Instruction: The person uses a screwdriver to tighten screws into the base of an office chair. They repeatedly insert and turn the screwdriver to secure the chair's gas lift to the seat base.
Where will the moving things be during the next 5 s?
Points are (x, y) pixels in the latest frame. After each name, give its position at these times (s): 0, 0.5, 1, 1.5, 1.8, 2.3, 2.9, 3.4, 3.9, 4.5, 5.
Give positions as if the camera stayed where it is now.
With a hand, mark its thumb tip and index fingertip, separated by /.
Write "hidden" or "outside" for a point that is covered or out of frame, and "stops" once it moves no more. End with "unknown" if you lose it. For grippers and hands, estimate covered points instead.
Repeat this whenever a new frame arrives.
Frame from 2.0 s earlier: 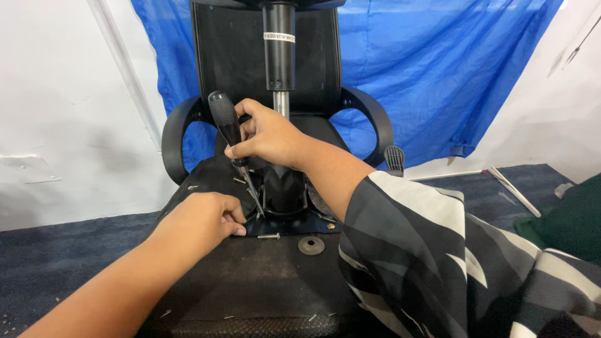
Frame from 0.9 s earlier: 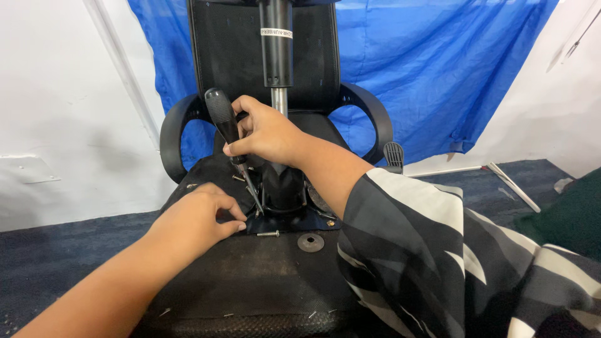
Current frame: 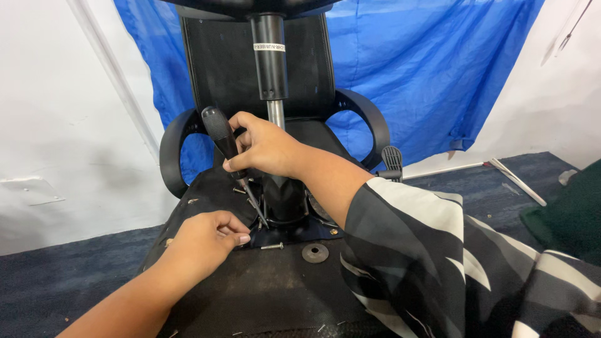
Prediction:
black-handled screwdriver: (234, 163) (236, 157) (239, 155) (227, 150) (227, 160) (234, 159) (232, 159) (230, 163) (229, 163) (229, 162) (228, 175)
silver screw: hidden (251, 231) (245, 242) stops
right hand: (228, 168)/(226, 135) (230, 155)/(232, 126) (231, 147)/(235, 119) (215, 135)/(226, 112) (217, 150)/(227, 127) (219, 147)/(231, 125) (218, 143)/(231, 123) (216, 151)/(231, 129) (213, 153)/(229, 128) (214, 153)/(231, 129) (211, 164)/(222, 140)

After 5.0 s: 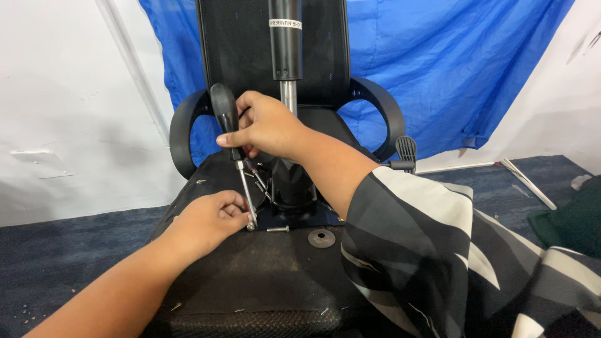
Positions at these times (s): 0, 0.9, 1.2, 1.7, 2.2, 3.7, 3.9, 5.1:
black-handled screwdriver: (237, 154) (240, 146) stops
left hand: (248, 219)/(247, 217) (256, 229)/(253, 227) (258, 225)/(251, 222) (265, 229)/(266, 219) (261, 224)/(259, 220) (245, 225)/(250, 219) (245, 229)/(253, 220) (253, 222)/(251, 221)
right hand: (220, 141)/(233, 118) (225, 130)/(240, 110) stops

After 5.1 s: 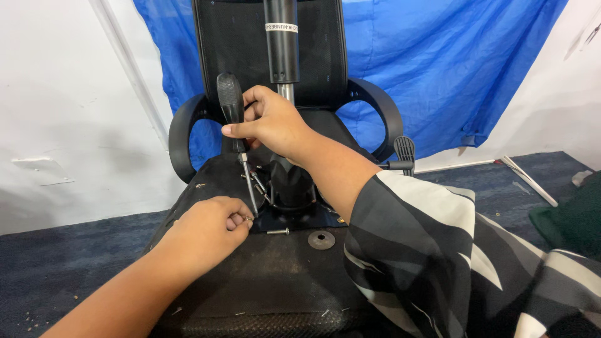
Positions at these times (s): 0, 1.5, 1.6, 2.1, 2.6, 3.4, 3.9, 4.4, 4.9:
left hand: (252, 224)/(250, 223) (252, 227)/(248, 222) (250, 228)/(247, 222) (255, 230)/(241, 232) (252, 224)/(250, 222) (243, 219)/(243, 220) stops
right hand: (225, 130)/(236, 109) (226, 131)/(236, 108) (226, 131)/(236, 108) (226, 131)/(236, 108) (224, 133)/(235, 109) (226, 128)/(237, 106) (226, 129)/(231, 101) (216, 142)/(224, 126) (220, 139)/(213, 126)

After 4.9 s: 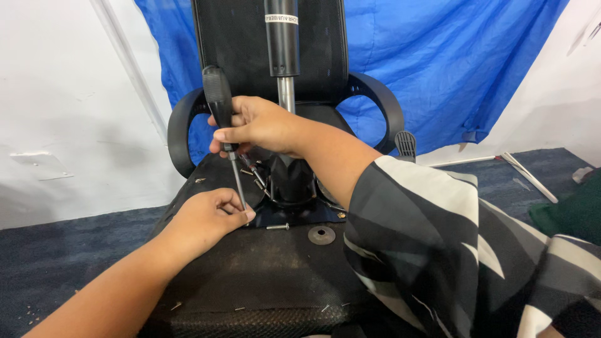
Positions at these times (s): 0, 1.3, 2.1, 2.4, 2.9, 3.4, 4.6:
left hand: (250, 218)/(242, 220) (252, 213)/(246, 213) (252, 215)/(249, 211) (251, 213)/(247, 212) (250, 214)/(247, 213) (244, 198)/(244, 189) (250, 213)/(245, 206)
right hand: (216, 135)/(210, 122) (213, 142)/(210, 120) (218, 142)/(206, 122) (217, 146)/(217, 127) (223, 132)/(210, 116) (212, 139)/(215, 129) (214, 142)/(222, 117)

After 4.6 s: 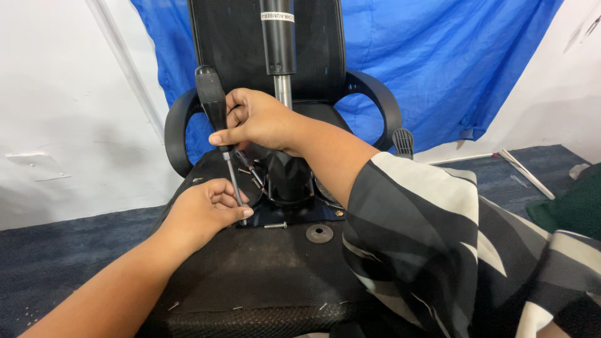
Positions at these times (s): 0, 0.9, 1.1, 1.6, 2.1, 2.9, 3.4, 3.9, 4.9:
black-handled screwdriver: (224, 141) (223, 143) (223, 143) (221, 142) (222, 142) (222, 145) (217, 144) (214, 145) (209, 145)
left hand: (248, 212)/(243, 205) (251, 214)/(248, 208) (251, 216)/(250, 209) (242, 192)/(242, 193) (237, 176)/(238, 187) (221, 115)/(216, 106) (214, 123)/(177, 63) (208, 123)/(179, 67) (216, 127)/(209, 122)
right hand: (211, 140)/(220, 116) (207, 141)/(224, 118) (207, 145)/(213, 113) (200, 136)/(203, 127) (211, 137)/(212, 133) (211, 139)/(215, 130) (218, 145)/(216, 131) (211, 150)/(218, 143) (205, 155)/(216, 145)

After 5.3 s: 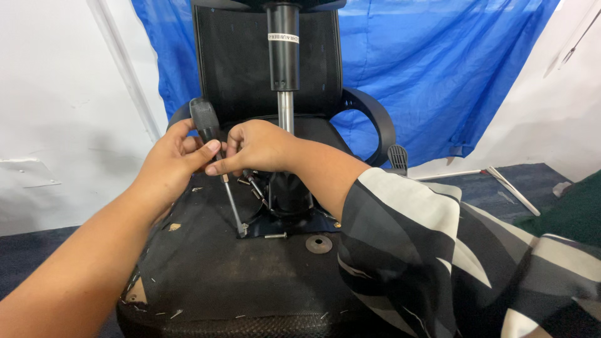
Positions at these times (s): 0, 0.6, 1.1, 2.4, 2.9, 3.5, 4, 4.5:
black-handled screwdriver: (219, 161) (235, 150) (237, 155) (230, 159) (223, 179) (262, 207) (255, 214) (260, 216)
left hand: (216, 143)/(212, 123) (235, 216)/(230, 208) (248, 231)/(239, 227) (248, 229)/(250, 218) (247, 229)/(235, 228) (248, 232)/(226, 230) (236, 234)/(234, 177) (235, 237)/(249, 169)
right hand: (210, 175)/(235, 164) (221, 144)/(227, 134) (219, 150)/(228, 139) (218, 159)/(219, 144) (210, 184)/(218, 171) (271, 223)/(266, 199) (259, 223)/(258, 204) (261, 229)/(261, 211)

